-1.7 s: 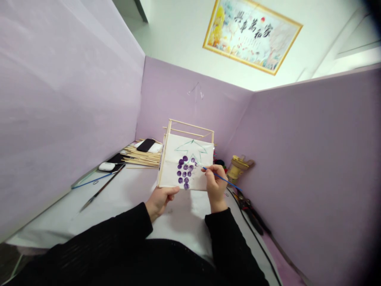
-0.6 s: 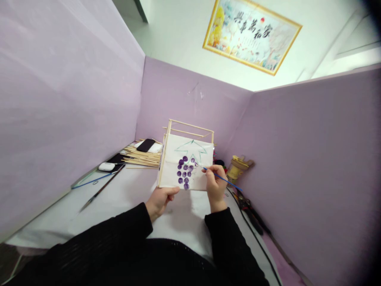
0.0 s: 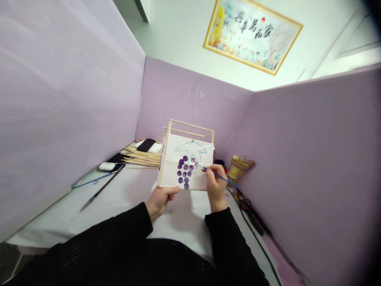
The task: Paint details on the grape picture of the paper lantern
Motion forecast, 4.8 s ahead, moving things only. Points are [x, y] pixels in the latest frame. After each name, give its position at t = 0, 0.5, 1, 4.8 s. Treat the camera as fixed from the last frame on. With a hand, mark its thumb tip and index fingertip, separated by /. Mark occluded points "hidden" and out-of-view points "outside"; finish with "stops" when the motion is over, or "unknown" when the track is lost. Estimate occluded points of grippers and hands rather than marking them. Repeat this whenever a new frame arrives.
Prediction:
thin blue paintbrush: [219, 176] [221, 176] [220, 176] [244, 177]
right hand: [209, 170]/[208, 171] [211, 170]/[209, 171] [210, 170]/[208, 172] [233, 168]/[231, 164]

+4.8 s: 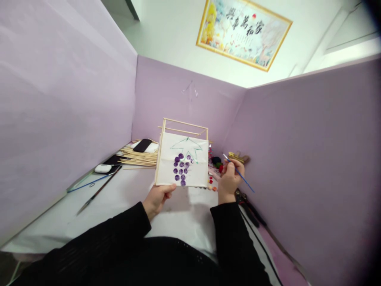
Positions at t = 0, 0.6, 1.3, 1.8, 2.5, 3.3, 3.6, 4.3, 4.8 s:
thin blue paintbrush: [239, 172] [218, 171] [218, 171] [218, 172] [215, 172] stops
right hand: [228, 164]/[227, 161] [205, 167]/[204, 166] [204, 167]/[203, 167] [203, 169]/[202, 170] [200, 170]/[199, 172] stops

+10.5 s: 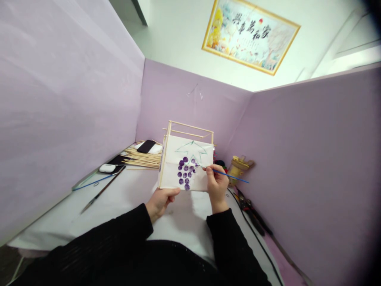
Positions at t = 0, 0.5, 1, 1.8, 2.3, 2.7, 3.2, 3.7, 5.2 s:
right hand: [208, 168]/[207, 170] [208, 169]/[207, 170] [207, 169]/[206, 170] [211, 171]/[211, 170] [208, 170]/[209, 171] [207, 169]/[207, 170] [205, 169]/[206, 171] [205, 169]/[205, 171] [212, 178]/[212, 181]

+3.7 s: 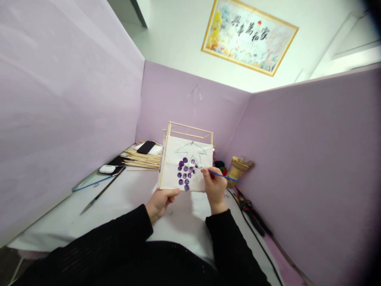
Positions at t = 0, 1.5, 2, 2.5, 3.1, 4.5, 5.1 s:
right hand: [204, 170]/[205, 172] [212, 179]/[212, 182] unknown

